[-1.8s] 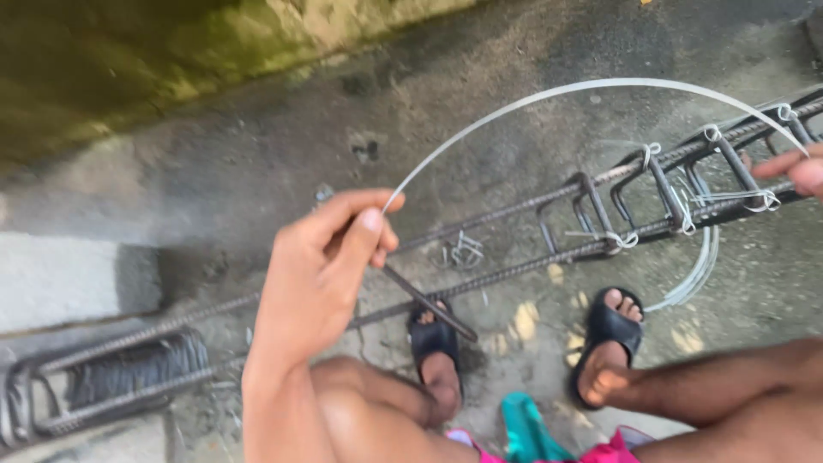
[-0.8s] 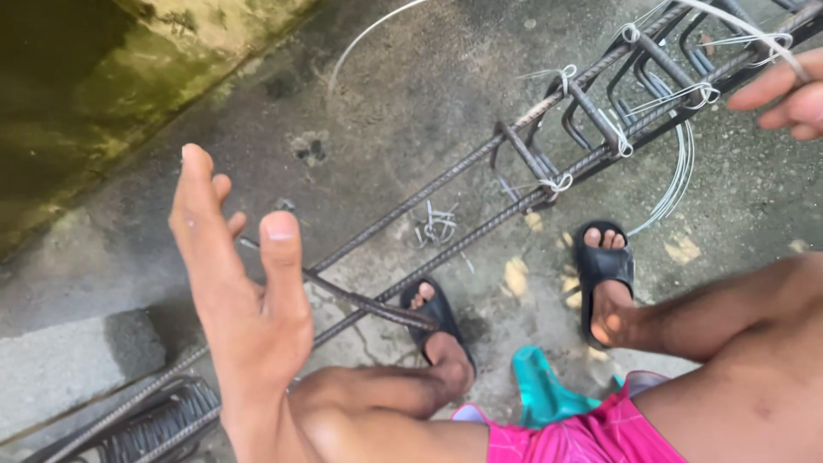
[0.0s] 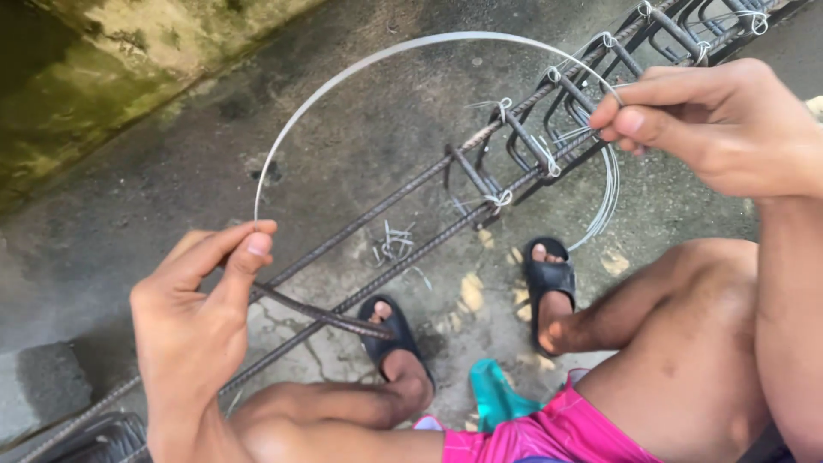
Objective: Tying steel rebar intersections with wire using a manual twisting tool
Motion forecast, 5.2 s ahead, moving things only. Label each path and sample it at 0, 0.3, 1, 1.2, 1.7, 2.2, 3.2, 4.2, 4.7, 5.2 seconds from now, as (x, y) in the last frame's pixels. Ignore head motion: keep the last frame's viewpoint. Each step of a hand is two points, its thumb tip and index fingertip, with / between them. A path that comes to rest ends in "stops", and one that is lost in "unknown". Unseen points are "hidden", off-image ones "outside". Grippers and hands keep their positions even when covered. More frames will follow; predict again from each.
length of silver tie wire: (418, 42) (270, 29) (273, 33) (277, 34) (281, 36) (312, 36) (356, 48) (348, 44) (459, 56) (482, 47)
left hand: (264, 246)/(266, 228) (323, 236)/(327, 221) (416, 239)/(428, 229) (423, 237)/(433, 226) (425, 244)/(430, 225) (411, 237)/(420, 232) (387, 237)/(404, 219) (477, 259)/(494, 254) (507, 312)/(523, 322) (513, 319)/(534, 318)
right hand: (625, 123)/(606, 119) (556, 120)/(541, 108) (454, 191)/(436, 170) (452, 194)/(434, 173) (450, 188)/(435, 170) (446, 198)/(430, 180) (500, 137)/(489, 115) (472, 203)/(451, 199) (447, 195)/(443, 237) (461, 175)/(479, 234)

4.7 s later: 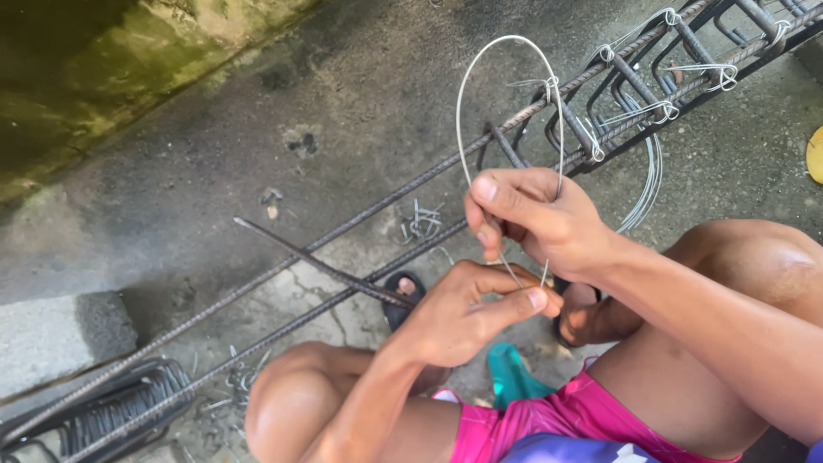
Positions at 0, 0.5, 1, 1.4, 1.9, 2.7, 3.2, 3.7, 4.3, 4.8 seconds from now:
length of silver tie wire: (509, 37) (535, 29) (548, 11) (520, 39) (560, 54) (557, 180) (530, 193) (538, 215) (561, 231) (528, 237)
left hand: (535, 303)/(550, 314) (541, 309)/(562, 311) (540, 282)/(543, 301) (534, 281)/(523, 304) (540, 288)/(527, 309) (550, 319)/(543, 332) (535, 293)/(537, 278) (532, 297)/(562, 283) (539, 294)/(557, 312) (514, 278)/(530, 291)
right hand: (485, 180)/(475, 223) (499, 160)/(512, 222) (503, 167)/(503, 217) (477, 186)/(480, 218) (519, 142)/(535, 217) (578, 81)/(554, 148) (554, 93)/(517, 168) (571, 83)/(530, 163) (599, 71)/(580, 165) (541, 107)/(526, 196)

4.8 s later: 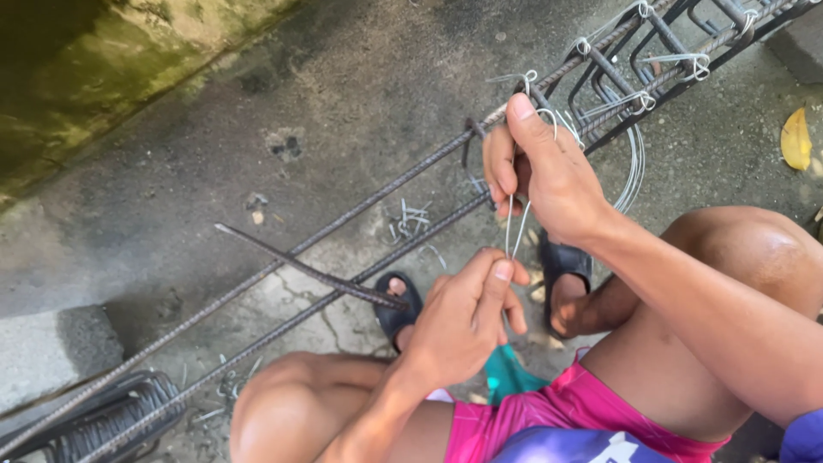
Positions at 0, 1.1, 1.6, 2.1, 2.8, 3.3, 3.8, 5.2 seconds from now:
length of silver tie wire: (517, 229) (547, 228) (541, 226) (499, 241) (479, 196) (465, 220) (530, 208) (465, 195)
left hand: (505, 270)/(522, 283) (519, 296)/(529, 321) (521, 289)/(530, 318) (495, 262)/(521, 263) (477, 253)/(487, 226) (460, 245)/(479, 269) (495, 277)/(503, 317) (457, 237)/(467, 283)
right hand: (525, 98)/(513, 188) (619, 151)/(567, 134) (584, 141)/(562, 137) (519, 183)/(492, 169) (472, 167)/(447, 180) (459, 202)/(440, 200) (528, 242)/(508, 238) (453, 212)/(437, 208)

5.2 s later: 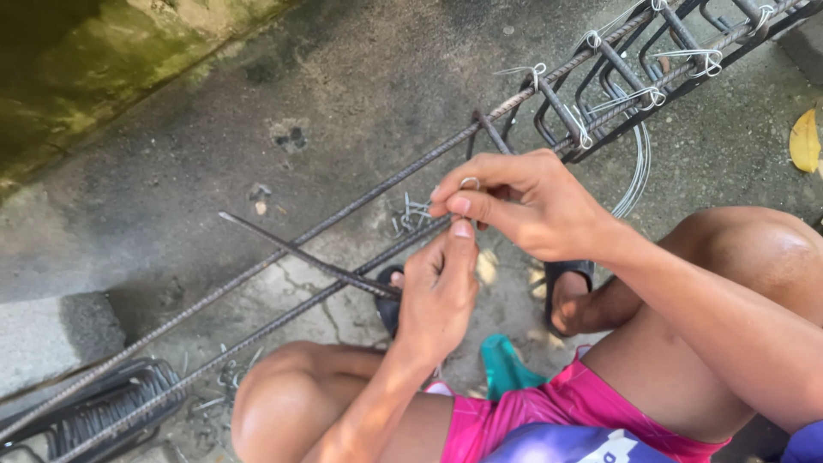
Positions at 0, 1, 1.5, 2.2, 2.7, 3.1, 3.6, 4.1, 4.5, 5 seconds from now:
length of silver tie wire: (468, 188) (361, 210) (450, 202) (485, 223) (455, 217) (500, 144) (542, 67) (605, 31) (660, 14) (713, 5)
hooked rebar twisting tool: (312, 262) (312, 262) (312, 262) (312, 262) (312, 262) (312, 262) (320, 248) (438, 169) (450, 152) (424, 135)
left hand: (459, 230)/(469, 277) (406, 217)/(431, 243) (470, 222)/(470, 254) (492, 266)/(473, 270) (462, 251)/(446, 261) (434, 244)/(412, 220) (338, 253)/(322, 275) (400, 224)/(389, 213) (400, 196)/(382, 203) (388, 179)/(380, 199)
right hand: (456, 206)/(439, 201) (445, 243)/(431, 247) (464, 302)/(451, 302) (469, 290)/(470, 316) (491, 261)/(475, 255) (490, 182)/(489, 174) (626, 9)/(610, 35) outside outside outside

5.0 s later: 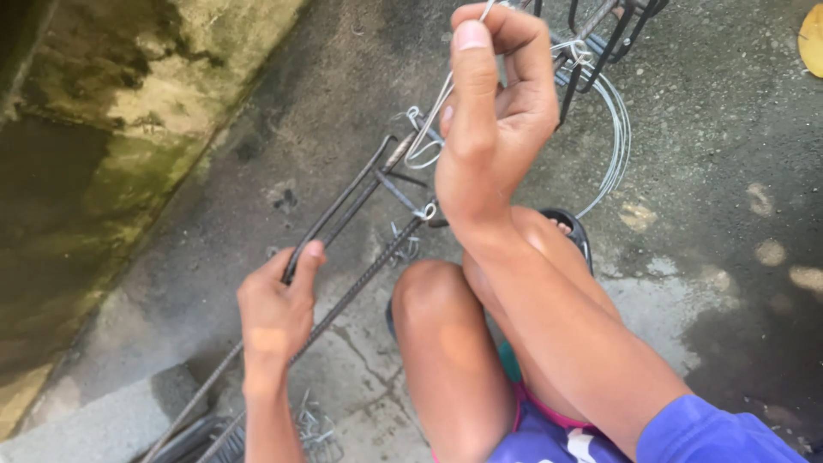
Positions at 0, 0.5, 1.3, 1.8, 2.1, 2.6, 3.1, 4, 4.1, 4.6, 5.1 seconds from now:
length of silver tie wire: (447, 85) (473, 93) (447, 25) (417, 53) (405, 66) (373, 88) (484, 66) (477, 82) (481, 82) (475, 91) (474, 97)
hooked rebar twisting tool: (332, 210) (330, 206) (306, 213) (281, 235) (268, 247) (279, 269) (307, 298) (284, 276) (272, 250) (290, 270) (306, 257)
left hand: (315, 253)/(318, 269) (303, 280)/(295, 292) (291, 254)/(297, 250) (272, 278)/(290, 279) (267, 274)/(282, 274) (287, 287)/(286, 284) (304, 322)/(286, 329) (281, 317)/(279, 295) (277, 316)/(274, 283) (279, 321)/(274, 310) (285, 324)/(284, 319)
right hand: (474, 40)/(471, 28) (505, 25)/outside (445, 55)/(447, 44) (426, 68)/(419, 63) (411, 81)/(406, 78) (369, 98)/(374, 85) (511, 6)/(494, 44) (500, 24)/(489, 4) (504, 22)/(494, 3) (504, 32)/(489, 14) (509, 31)/(495, 13)

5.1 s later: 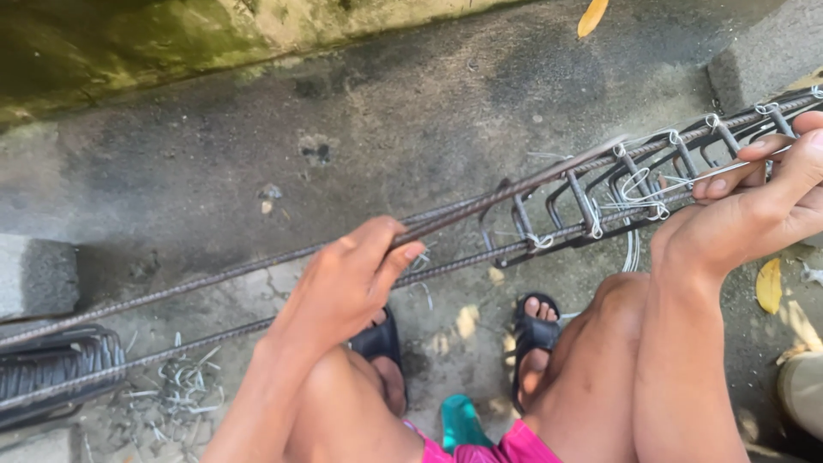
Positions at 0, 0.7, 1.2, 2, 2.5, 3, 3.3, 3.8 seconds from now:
length of silver tie wire: (727, 168) (772, 160) (780, 160) (628, 122) (617, 124) (618, 123) (602, 130) (557, 145)
hooked rebar twisting tool: (482, 203) (504, 191) (528, 195) (441, 203) (463, 193) (438, 160) (440, 179) (443, 212)
left hand: (411, 252)/(399, 247) (479, 258)/(476, 196) (515, 267)/(505, 204) (455, 208)/(452, 203) (463, 202)/(457, 212) (434, 178)/(430, 184) (455, 215)/(447, 230) (445, 222)/(444, 217)
right hand: outside/(805, 127) (822, 148)/(796, 138) (815, 151)/(799, 140) (629, 127)/(615, 122) (616, 129)/(607, 121) (614, 126)/(609, 121) (600, 137)/(594, 129) (547, 151)/(541, 142)

